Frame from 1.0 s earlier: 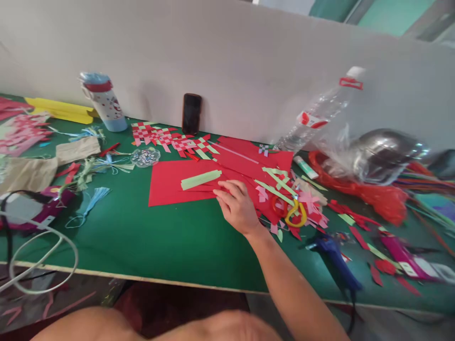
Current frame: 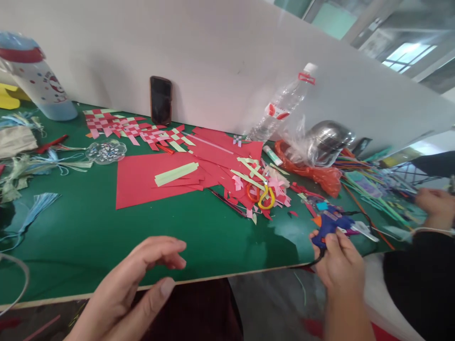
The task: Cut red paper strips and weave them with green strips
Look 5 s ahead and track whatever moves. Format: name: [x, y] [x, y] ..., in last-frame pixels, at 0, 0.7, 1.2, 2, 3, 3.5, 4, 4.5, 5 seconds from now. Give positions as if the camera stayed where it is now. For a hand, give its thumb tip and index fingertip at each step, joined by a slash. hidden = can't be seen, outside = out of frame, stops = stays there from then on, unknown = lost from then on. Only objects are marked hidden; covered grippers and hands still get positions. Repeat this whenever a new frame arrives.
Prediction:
blue glue gun: [301, 227] [307, 221] [308, 223] [310, 215] [294, 219] stops
folded green paper strip: [176, 176] [176, 176] [176, 176] [176, 176] [176, 176] [181, 167] [192, 174] [172, 213] [174, 215]
left hand: [168, 275]/[184, 250] [168, 245]/[175, 241] [170, 246]/[180, 244] [171, 249]/[182, 248] [172, 187]/[175, 177] [168, 175]/[169, 178] [186, 188]/[185, 192] [185, 189]/[189, 194] [183, 196]/[184, 197]

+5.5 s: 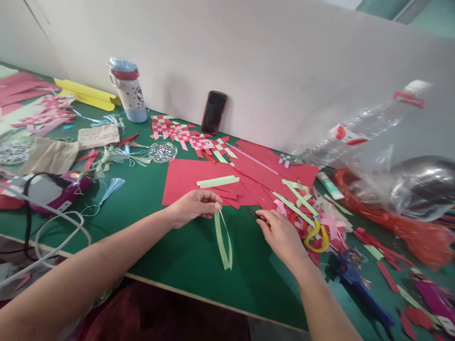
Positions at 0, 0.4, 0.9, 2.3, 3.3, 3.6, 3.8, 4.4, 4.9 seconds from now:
folded green paper strip: [223, 239] [210, 228] [209, 219] [224, 234] [229, 236] [230, 221] [234, 218] [239, 191] [227, 189]
folded red paper strip: hidden hidden hidden [239, 214] [235, 203] [240, 201] [248, 203] [240, 208] [235, 207]
thin dark pen-like tool: [257, 215] [267, 198] [270, 207] stops
left hand: [225, 205]/[220, 204] [217, 199]/[214, 199] [218, 200]/[216, 200] [213, 218]/[214, 212] [211, 231]/[216, 227] [212, 227]/[210, 225] [215, 225]/[209, 224] [220, 203]/[212, 209] [221, 199]/[211, 207]
right hand: [260, 219]/[256, 216] [270, 201]/[268, 197] [220, 183]/[215, 177] [238, 204]/[238, 194] [229, 209]/[240, 187] [235, 206]/[246, 184] [248, 202]/[256, 182] [239, 208]/[248, 187] [225, 225]/[231, 207]

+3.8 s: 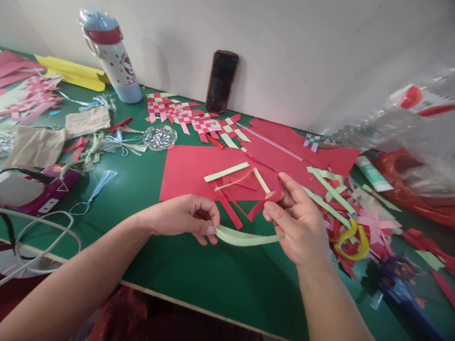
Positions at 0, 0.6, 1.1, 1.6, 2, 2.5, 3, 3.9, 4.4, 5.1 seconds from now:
folded green paper strip: [247, 239] [256, 199] [242, 193] [234, 189] [233, 210] [235, 215] [228, 214] [223, 258] [210, 247] [210, 267]
folded red paper strip: [264, 202] [255, 209] [248, 210] [223, 222] [235, 216] [246, 207] [248, 179] [262, 208] [271, 223] [290, 246]
left hand: [220, 232]/[213, 228] [227, 205]/[217, 209] [229, 197]/[217, 206] [225, 194]/[216, 203] [236, 214]/[226, 219] [232, 218]/[225, 223] [229, 209]/[223, 210] [232, 225]/[236, 198] [231, 209]/[232, 225] [244, 225]/[238, 250]
right hand: [266, 201]/[277, 174] [252, 209]/[265, 180] [234, 230]/[242, 213] [236, 248]/[226, 249] [242, 219]/[242, 202] [245, 214]/[249, 194] [233, 217]/[230, 214] [239, 210]/[240, 215] [240, 214]/[242, 215] [233, 222]/[235, 228]

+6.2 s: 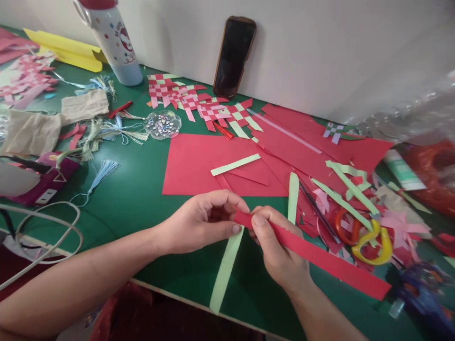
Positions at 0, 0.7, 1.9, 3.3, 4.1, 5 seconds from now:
folded green paper strip: [227, 270] [224, 265] [176, 277] [210, 243] [216, 254] [212, 251]
folded red paper strip: [311, 254] [312, 256] [216, 220] [216, 207] [212, 218] [211, 219]
folded red paper strip: [224, 183] [224, 183] [237, 183] [250, 178] stops
left hand: [242, 229]/[246, 216] [241, 218]/[240, 217] [174, 228]/[188, 229] [198, 271]/[206, 245] [193, 274]/[206, 256] [193, 284]/[207, 258]
right hand: [255, 216]/[256, 236] [249, 218]/[249, 236] [249, 209]/[240, 193] [218, 279]/[209, 258] [239, 276]/[221, 268] [227, 279]/[211, 260]

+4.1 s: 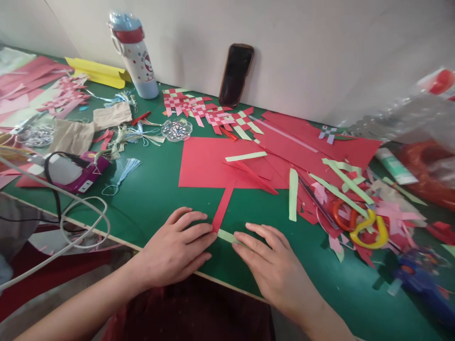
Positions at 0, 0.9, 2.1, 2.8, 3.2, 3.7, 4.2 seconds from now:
folded green paper strip: [227, 237] [223, 235] [225, 237] [245, 245] stops
left hand: [208, 251]/[219, 237] [209, 259]/[220, 239] [211, 258]/[220, 236] [214, 276]/[220, 237] [212, 272]/[218, 236] [211, 269]/[216, 237] [211, 268]/[217, 236]
right hand: [249, 253]/[232, 247] [238, 255]/[224, 239] [236, 253]/[222, 242] [278, 206]/[266, 196] [264, 185]/[260, 185] [260, 162]/[250, 150] [259, 183]/[258, 182]

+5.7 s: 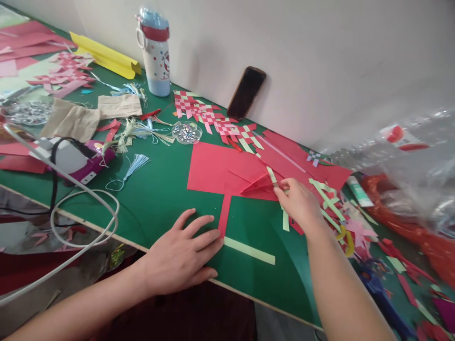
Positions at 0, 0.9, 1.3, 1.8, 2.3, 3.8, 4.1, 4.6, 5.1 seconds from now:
folded red paper strip: [225, 214] [225, 214] [225, 214] [225, 214] [225, 213] [235, 230] [234, 226] [234, 225] [226, 215]
folded green paper strip: [273, 177] [309, 187] [246, 222] [282, 212] [279, 213] [288, 239] [283, 230] [275, 222] [239, 225]
right hand: [277, 188]/[277, 185] [308, 203]/[306, 203] [253, 230]/[255, 239] [235, 193]/[234, 182] [232, 185]/[230, 188] [290, 246]/[288, 245] [285, 247]/[285, 245] [279, 235]/[278, 232] [252, 229]/[247, 231]

